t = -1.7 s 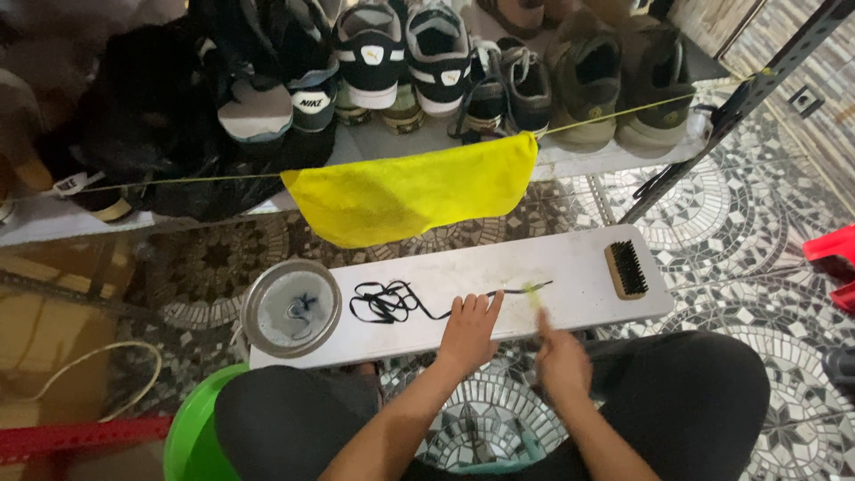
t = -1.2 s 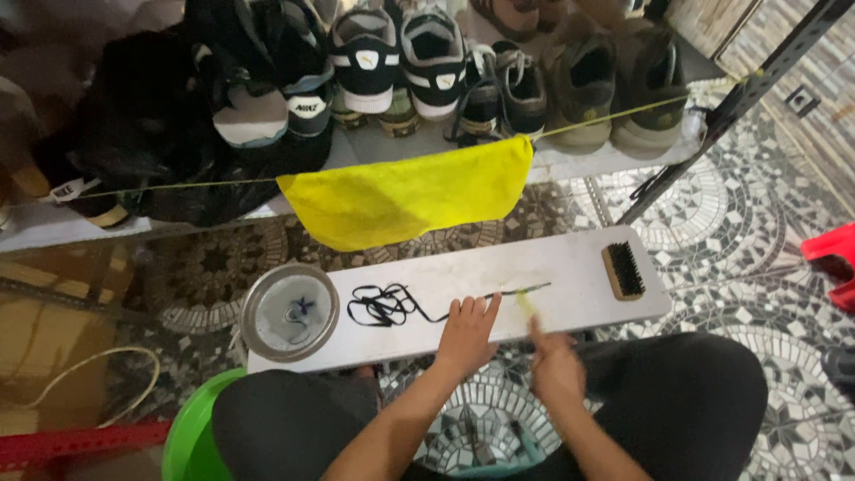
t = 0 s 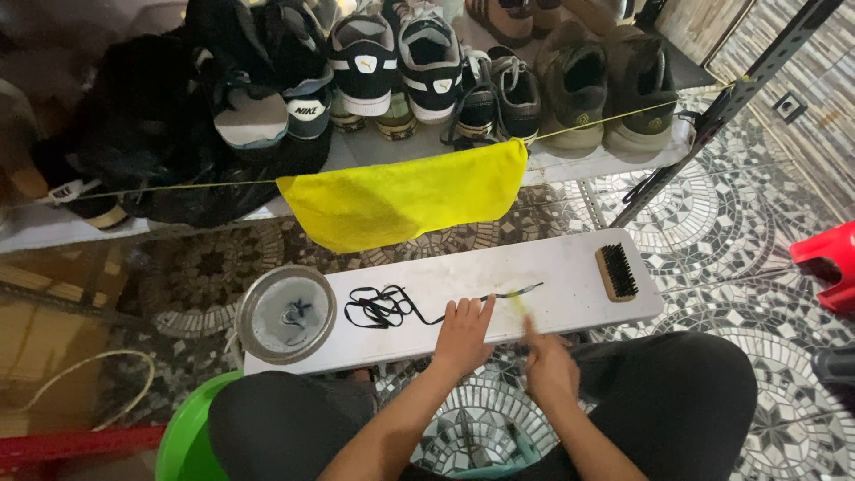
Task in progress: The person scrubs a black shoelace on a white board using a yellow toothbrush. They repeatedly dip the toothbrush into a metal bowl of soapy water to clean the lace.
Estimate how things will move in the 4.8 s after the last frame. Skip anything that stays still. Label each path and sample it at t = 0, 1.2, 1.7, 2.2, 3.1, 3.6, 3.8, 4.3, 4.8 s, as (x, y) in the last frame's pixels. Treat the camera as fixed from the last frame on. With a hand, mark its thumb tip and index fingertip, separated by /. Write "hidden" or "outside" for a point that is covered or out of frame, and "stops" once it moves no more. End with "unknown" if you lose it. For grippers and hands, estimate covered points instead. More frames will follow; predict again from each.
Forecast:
left hand: (491, 346)/(492, 295) (497, 349)/(489, 297) (533, 289)/(522, 286) (534, 281)/(540, 288) (515, 346)/(499, 297) (497, 344)/(498, 297) stops

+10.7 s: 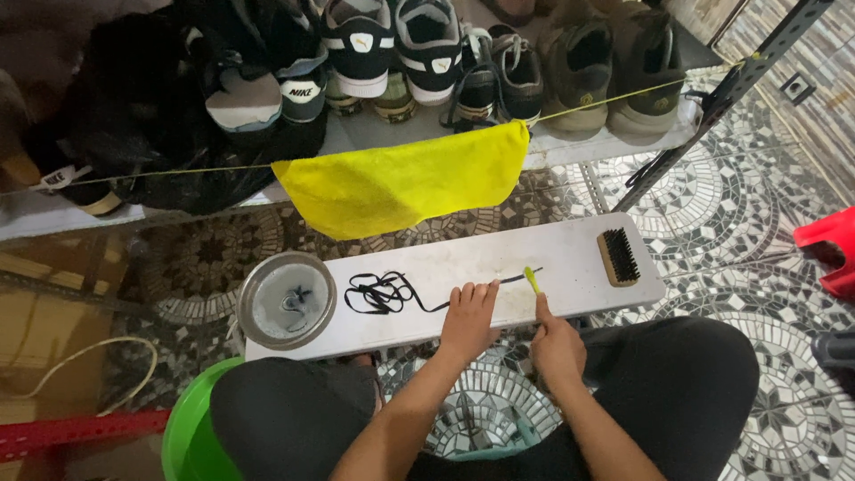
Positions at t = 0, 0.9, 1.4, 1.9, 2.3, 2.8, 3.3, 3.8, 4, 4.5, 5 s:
yellow toothbrush: (536, 286) (523, 295) (525, 291) (528, 288) (511, 298) (514, 296) (540, 271) (504, 286) (504, 292) (514, 297) (516, 296)
right hand: (541, 332)/(532, 301) (541, 333)/(532, 303) (537, 334)/(528, 300) (534, 335)/(525, 302) (531, 336)/(522, 303) (535, 334)/(525, 302) (554, 312)/(548, 283) (520, 319)/(511, 291) (520, 313)/(509, 292) (534, 334)/(525, 304) (536, 334)/(526, 300)

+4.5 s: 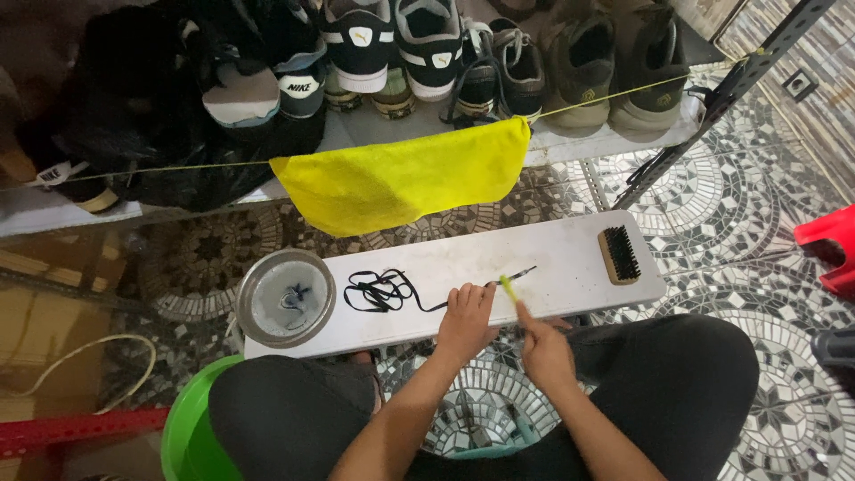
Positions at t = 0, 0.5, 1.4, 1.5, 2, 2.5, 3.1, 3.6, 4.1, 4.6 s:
yellow toothbrush: (513, 294) (515, 293) (532, 288) (514, 294) (527, 285) (523, 289) (518, 292) (521, 295) (574, 273) (565, 278)
left hand: (490, 325)/(494, 283) (491, 326)/(493, 284) (490, 323)/(493, 284) (489, 325)/(492, 284) (489, 322)/(492, 283) (490, 323)/(489, 286) (492, 326)/(491, 287) (490, 324)/(491, 288) (528, 304)/(509, 281) (552, 301)/(528, 265)
right hand: (533, 331)/(524, 302) (535, 332)/(525, 298) (536, 321)/(527, 305) (534, 314)/(525, 306) (540, 328)/(533, 292) (536, 336)/(524, 300) (535, 333)/(525, 298) (539, 323)/(529, 302) (577, 310)/(582, 283) (578, 304)/(569, 289)

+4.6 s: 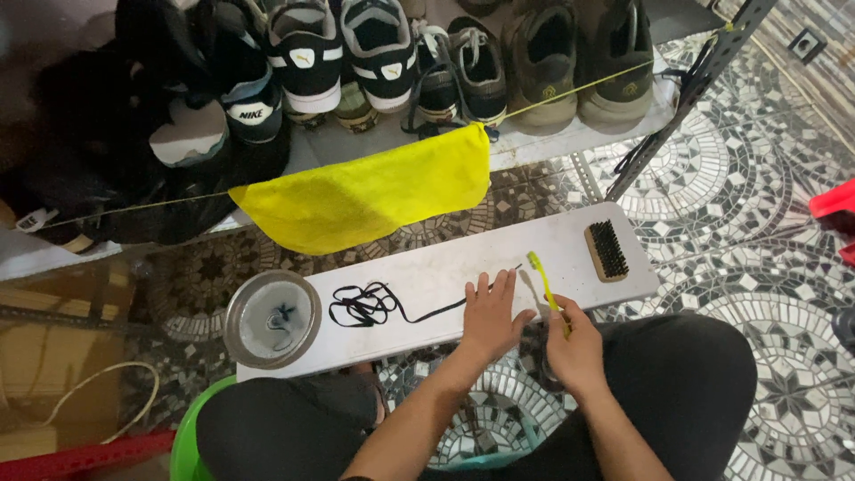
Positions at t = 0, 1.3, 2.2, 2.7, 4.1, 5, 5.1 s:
yellow toothbrush: (546, 286) (493, 265) (278, 327) (299, 301) (517, 295) (499, 303) (502, 303)
black shoelace: (386, 303) (378, 303) (374, 302) (341, 316) (382, 304) stops
left hand: (535, 310)/(511, 272) (495, 335)/(478, 294) (462, 326)/(469, 291) (475, 317)/(475, 293) (488, 339)/(480, 289) (486, 338)/(474, 295) (486, 336)/(474, 295)
right hand: (559, 312)/(551, 297) (497, 289)/(497, 265) (303, 320)/(305, 324) (321, 310)/(311, 304) (529, 336)/(522, 302) (523, 346)/(510, 309) (521, 346)/(508, 311)

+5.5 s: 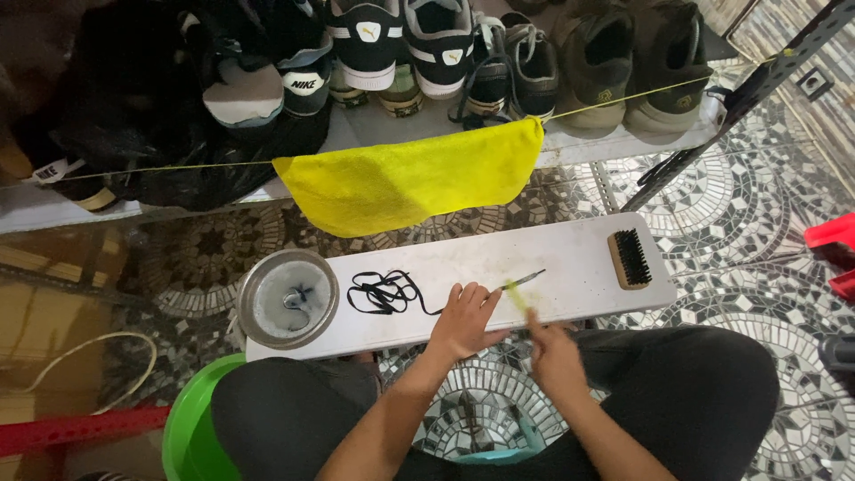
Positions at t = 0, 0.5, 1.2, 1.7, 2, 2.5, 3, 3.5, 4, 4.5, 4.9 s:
yellow toothbrush: (521, 301) (523, 299) (538, 290) (538, 290) (534, 295) (536, 292) (537, 293) (530, 298) (539, 289) (511, 309) (538, 294)

